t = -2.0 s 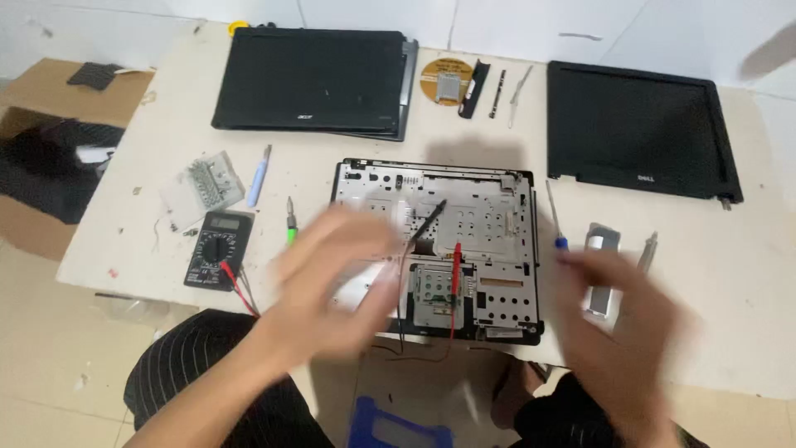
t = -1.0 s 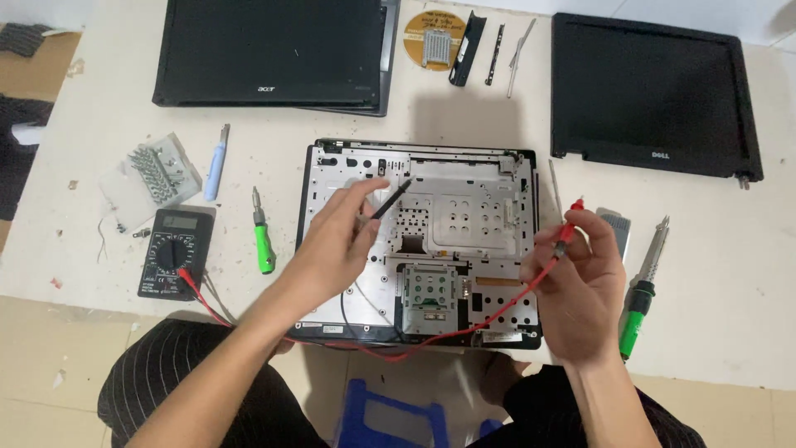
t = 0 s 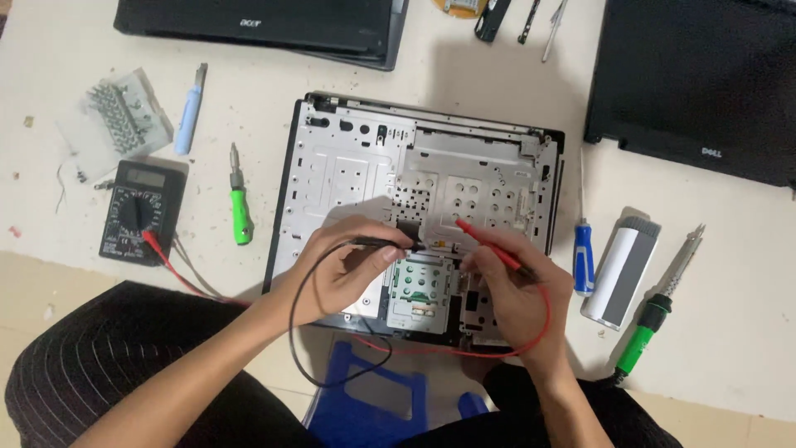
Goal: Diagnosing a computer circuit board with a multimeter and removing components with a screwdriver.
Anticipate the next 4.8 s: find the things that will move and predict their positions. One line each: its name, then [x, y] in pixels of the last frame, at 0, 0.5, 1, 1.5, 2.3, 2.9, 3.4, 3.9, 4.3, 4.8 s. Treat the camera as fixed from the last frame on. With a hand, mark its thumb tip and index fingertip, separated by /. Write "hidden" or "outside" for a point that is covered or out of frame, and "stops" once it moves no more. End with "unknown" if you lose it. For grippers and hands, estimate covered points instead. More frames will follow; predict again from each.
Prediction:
red multimeter probe: [493, 248] [489, 254] [485, 237] [477, 196] [472, 188] [470, 192] [462, 192] [492, 235] [491, 307] [470, 306]
black multimeter probe: [381, 241] [386, 251] [392, 248] [399, 258] [405, 258] [403, 260] [397, 275] [405, 267] [360, 293] [374, 294]
left hand: [400, 244]/[414, 235] [404, 253]/[413, 245] [405, 254]/[418, 247] [413, 265]/[419, 252] [410, 262]/[417, 257] [405, 260]/[420, 254] [401, 264]/[419, 262] [419, 274]/[425, 273] [386, 295]/[392, 290] [400, 291]/[405, 281]
right hand: [475, 247]/[471, 229] [473, 240]/[464, 247] [474, 232]/[468, 236] [465, 191]/[462, 221] [456, 186]/[470, 217] [451, 185]/[470, 221] [447, 183]/[468, 219] [475, 226]/[465, 239] [477, 305]/[477, 288] [456, 296]/[464, 294]

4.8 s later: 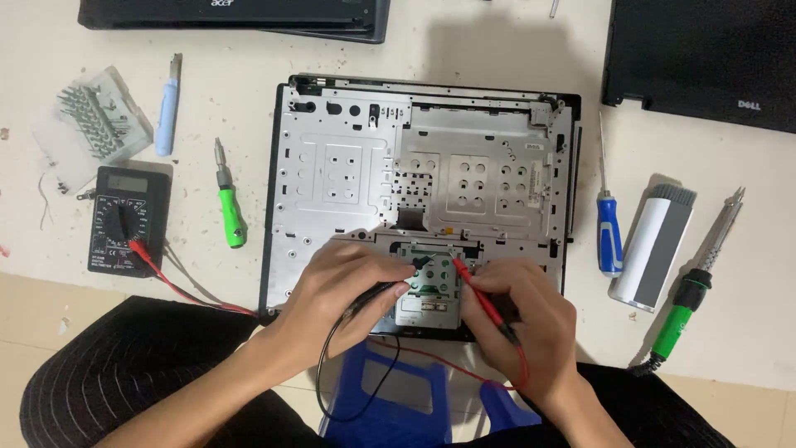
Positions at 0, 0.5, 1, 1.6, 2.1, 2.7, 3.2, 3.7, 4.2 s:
red multimeter probe: [484, 300] [391, 389] [196, 276] [188, 104] [214, 126] stops
black multimeter probe: [376, 292] [364, 365] [171, 296] [183, 82] [228, 118] stops
green-handled soldering iron: [692, 289] [692, 289] [692, 289] [692, 289] [688, 293] [723, 297] [740, 324] [761, 277] [704, 284]
left hand: [405, 287]/[409, 276] [379, 379]/[398, 353] [193, 302]/[219, 268] [195, 127]/[211, 88] [210, 249]/[240, 227] [233, 360]/[241, 345] [372, 378]/[400, 354] [378, 276]/[393, 256] [373, 256]/[383, 244]
right hand: [467, 289]/[476, 286] [388, 411]/[385, 397] outside [636, 341]/[692, 320] [644, 356]/[651, 306] [697, 352]/[686, 317] outside/[793, 361] [776, 331]/[768, 302] [595, 273]/[658, 285]

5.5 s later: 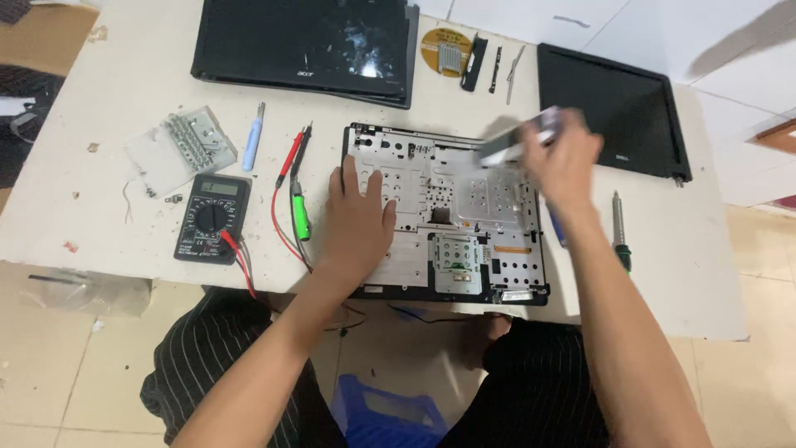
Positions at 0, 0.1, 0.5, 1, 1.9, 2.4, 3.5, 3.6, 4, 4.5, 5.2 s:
white and grey cleaning brush: [520, 138] [548, 124] [522, 149] [523, 157] [504, 151] [519, 156] [532, 173] [535, 173] [533, 179] [508, 197] [561, 197]
left hand: [389, 203]/[374, 177] [391, 204]/[377, 177] [391, 202]/[377, 171] [396, 204]/[383, 178] [397, 178]/[393, 171] [398, 180]/[395, 172] [402, 182]/[398, 172] [402, 184]/[403, 172] [457, 225]/[455, 208] [458, 223]/[454, 217] [461, 223]/[468, 220]
right hand: [524, 123]/[547, 120] [539, 115]/[565, 109] [520, 140]/[555, 125] [518, 154]/[543, 144] [496, 148]/[524, 136] [518, 147]/[537, 145] [528, 172]/[543, 160] [529, 173]/[541, 163] [528, 171]/[541, 182] [506, 195]/[514, 195] [560, 190]/[569, 188]

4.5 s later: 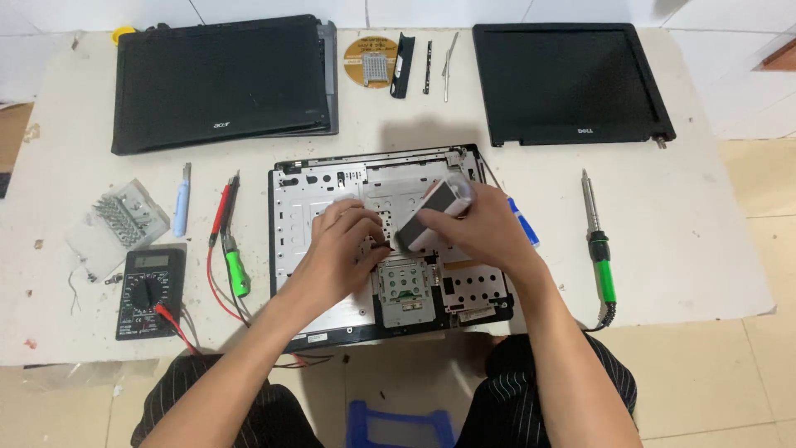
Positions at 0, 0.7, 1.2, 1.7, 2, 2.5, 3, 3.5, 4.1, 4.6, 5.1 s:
white and grey cleaning brush: [434, 212] [503, 195] [495, 175] [510, 190] [496, 188] [490, 139] [522, 149] [517, 193] [465, 213] [427, 192] [422, 196]
left hand: [385, 250]/[378, 244] [385, 250]/[392, 245] [384, 252]/[393, 242] [386, 255]/[394, 245] [386, 255]/[395, 242] [386, 256]/[393, 242] [385, 256]/[392, 242] [386, 255]/[393, 241] [381, 254]/[391, 238] [377, 253]/[385, 237] [370, 252]/[379, 238]
right hand: [418, 215]/[432, 211] [488, 194]/[502, 187] [472, 185]/[484, 173] [497, 192]/[505, 195] [485, 191]/[491, 192] [478, 139]/[495, 138] [506, 150]/[522, 143] [504, 197]/[514, 195] [448, 220]/[455, 204] [414, 184]/[440, 200] [406, 195]/[430, 210]

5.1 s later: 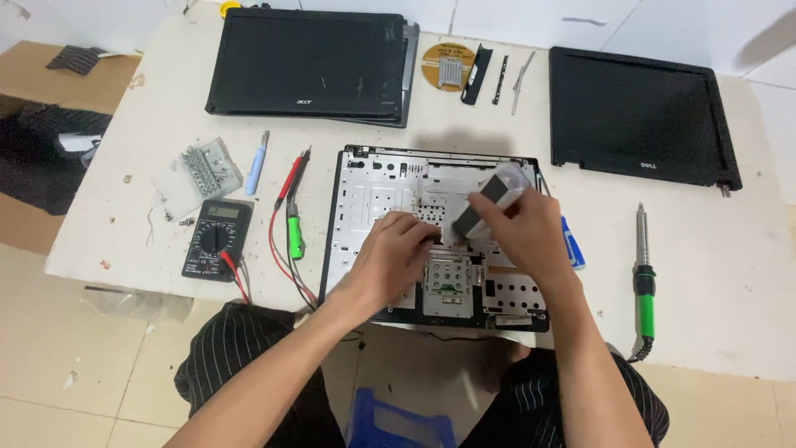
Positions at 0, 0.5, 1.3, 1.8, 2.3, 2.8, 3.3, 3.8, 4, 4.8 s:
white and grey cleaning brush: [490, 202] [504, 217] [534, 233] [571, 240] [568, 277] [589, 278] [535, 217] [385, 157] [353, 195] [347, 195]
left hand: [428, 246]/[439, 234] [430, 249]/[441, 236] [450, 252]/[452, 248] [443, 250]/[453, 238] [447, 259]/[446, 254] [438, 254]/[446, 238] [453, 294]/[438, 241] [460, 348]/[451, 276] [449, 351]/[447, 282] [449, 350]/[462, 320]
right hand: [476, 198]/[494, 217] [486, 217]/[496, 211] [509, 231]/[519, 222] [550, 240]/[557, 232] [551, 275]/[559, 274] [560, 281]/[570, 267] [516, 222]/[546, 199] [370, 165]/[379, 144] [338, 204]/[358, 197] [334, 210]/[328, 176]

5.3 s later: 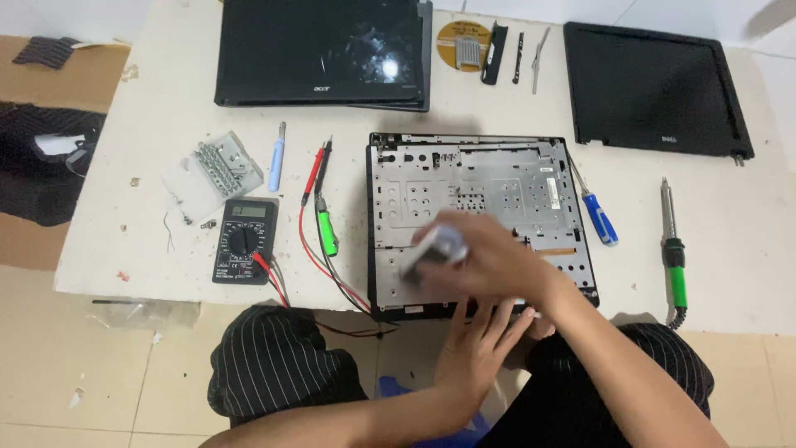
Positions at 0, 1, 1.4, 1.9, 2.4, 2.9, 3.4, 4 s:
white and grey cleaning brush: [433, 254] [426, 290] [487, 253] [535, 260] [592, 258] [637, 260] [677, 250] [741, 255]
left hand: [498, 345]/[530, 311] [488, 332]/[493, 299] [496, 345]/[526, 317] [478, 360]/[514, 329] [483, 366]/[519, 329] [475, 354]/[515, 329] [466, 341]/[507, 323] [468, 345]/[508, 325]
right hand: [419, 267]/[412, 253] [410, 308]/[406, 281] [468, 264]/[468, 237] [516, 271]/[513, 261] [574, 269]/[578, 259] [615, 257]/[617, 267] [658, 240]/[670, 249] [721, 267]/[726, 249]

